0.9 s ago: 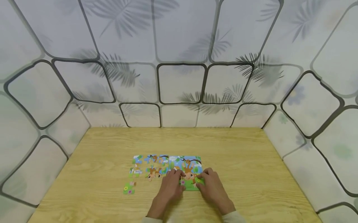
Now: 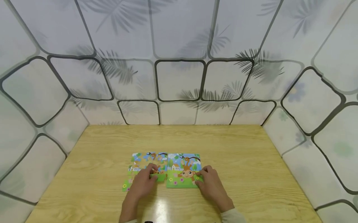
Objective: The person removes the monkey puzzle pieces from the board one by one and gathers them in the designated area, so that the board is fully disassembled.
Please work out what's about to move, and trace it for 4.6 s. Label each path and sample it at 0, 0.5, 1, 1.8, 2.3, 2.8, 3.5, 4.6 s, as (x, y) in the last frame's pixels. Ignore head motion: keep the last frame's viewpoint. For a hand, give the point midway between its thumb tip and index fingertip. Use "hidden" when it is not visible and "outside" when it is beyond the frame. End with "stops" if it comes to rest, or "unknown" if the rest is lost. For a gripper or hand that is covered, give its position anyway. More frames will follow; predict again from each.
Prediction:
green puzzle piece with pink flower: (158, 177) (148, 183) (146, 186) (146, 186) (146, 186) (146, 186) (146, 186) hidden
green corner puzzle piece: (196, 180) (196, 180) (196, 180) (196, 180) (196, 180) (198, 180) (198, 179) (163, 181)
left hand: (159, 173) (147, 178) (145, 182) (155, 174) (186, 178) (195, 176) (195, 176) (164, 175)

